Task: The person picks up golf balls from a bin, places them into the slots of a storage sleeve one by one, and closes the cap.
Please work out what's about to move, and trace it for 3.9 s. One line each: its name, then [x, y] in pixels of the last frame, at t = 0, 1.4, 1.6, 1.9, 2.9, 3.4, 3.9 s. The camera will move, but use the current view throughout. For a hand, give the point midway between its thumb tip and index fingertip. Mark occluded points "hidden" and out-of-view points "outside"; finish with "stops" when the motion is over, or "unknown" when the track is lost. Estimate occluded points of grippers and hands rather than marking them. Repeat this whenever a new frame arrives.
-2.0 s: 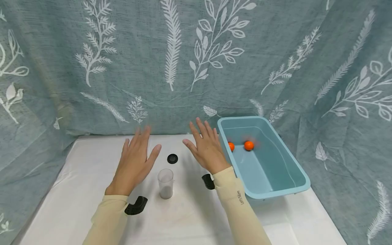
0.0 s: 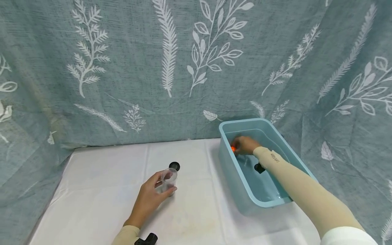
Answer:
clear plastic golf ball sleeve: [168, 182] [171, 174] [171, 173] [171, 170] [164, 168] stops
orange golf ball: [233, 148] [232, 126] [221, 123] [200, 129] [171, 155] [161, 181] [162, 182]
left hand: [167, 179] [169, 172] [169, 171] [169, 167] [163, 163] stops
right hand: [225, 150] [220, 124] [209, 121] [186, 124] [164, 150] [164, 152] [169, 149]

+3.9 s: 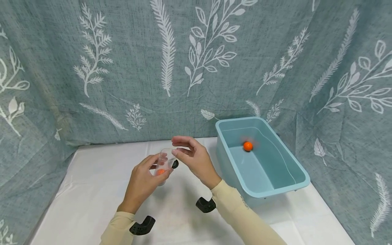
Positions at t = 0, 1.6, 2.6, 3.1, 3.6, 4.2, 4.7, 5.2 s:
clear plastic golf ball sleeve: [164, 165] [166, 169] [166, 171] [164, 172] [164, 172] [170, 171] [170, 173] [173, 174]
orange golf ball: [161, 174] [163, 178] [162, 180] [161, 181] [161, 180] [167, 180] [167, 181] [170, 182]
blue golf ball: hidden hidden hidden hidden hidden [229, 139] [232, 133] [220, 125]
left hand: [162, 161] [164, 165] [164, 168] [162, 169] [163, 169] [167, 168] [169, 169] [171, 170]
right hand: [167, 144] [221, 127] [212, 145] [213, 147] [213, 146] [217, 138] [222, 131] [210, 123]

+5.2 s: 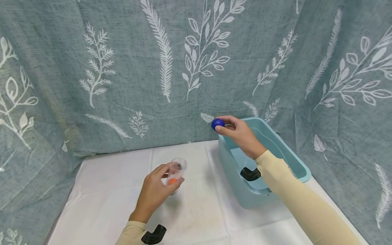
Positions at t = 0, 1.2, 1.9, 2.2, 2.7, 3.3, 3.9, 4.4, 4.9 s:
clear plastic golf ball sleeve: [176, 175] [174, 175] [173, 176] [173, 176] [173, 178] [174, 179] [173, 180] [171, 179] [169, 181]
blue golf ball: [218, 125] [176, 156] [173, 176] [172, 177] [173, 179] [174, 180] [172, 181] [170, 181] [168, 181]
left hand: [173, 171] [173, 168] [170, 170] [170, 171] [170, 173] [171, 174] [170, 174] [168, 174] [166, 175]
right hand: [208, 123] [168, 154] [170, 154] [173, 152] [179, 146] [211, 122] [226, 129] [232, 144] [235, 148]

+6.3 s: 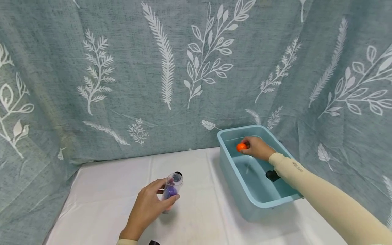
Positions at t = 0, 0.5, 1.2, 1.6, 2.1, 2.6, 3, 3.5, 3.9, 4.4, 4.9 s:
clear plastic golf ball sleeve: [171, 192] [175, 193] [180, 195] [178, 196] [175, 195] [174, 192] [173, 196] [176, 204] stops
blue golf ball: [171, 193] [175, 194] [180, 195] [178, 195] [175, 193] [173, 193] [172, 198] hidden hidden hidden hidden
orange golf ball: [241, 148] [242, 136] [213, 154] [188, 175] [182, 179] [176, 183] [174, 189] [175, 197] stops
left hand: [170, 185] [173, 186] [178, 189] [177, 189] [174, 188] [172, 184] [171, 188] [172, 196] [172, 198] stops
right hand: [232, 147] [230, 134] [200, 148] [177, 168] [171, 175] [172, 170] [176, 165] [175, 164] [171, 171] [168, 175] [168, 172]

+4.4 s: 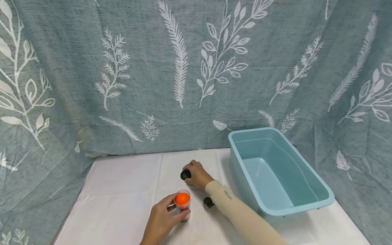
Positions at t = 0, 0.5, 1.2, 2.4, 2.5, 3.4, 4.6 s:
round black cap: [186, 175] [187, 172] [186, 169] [184, 194] stops
left hand: [180, 200] [180, 199] [180, 198] [181, 202] [181, 201] [172, 191] [174, 188]
right hand: [176, 174] [177, 170] [175, 168] [175, 194] [175, 195] [174, 199] [174, 199]

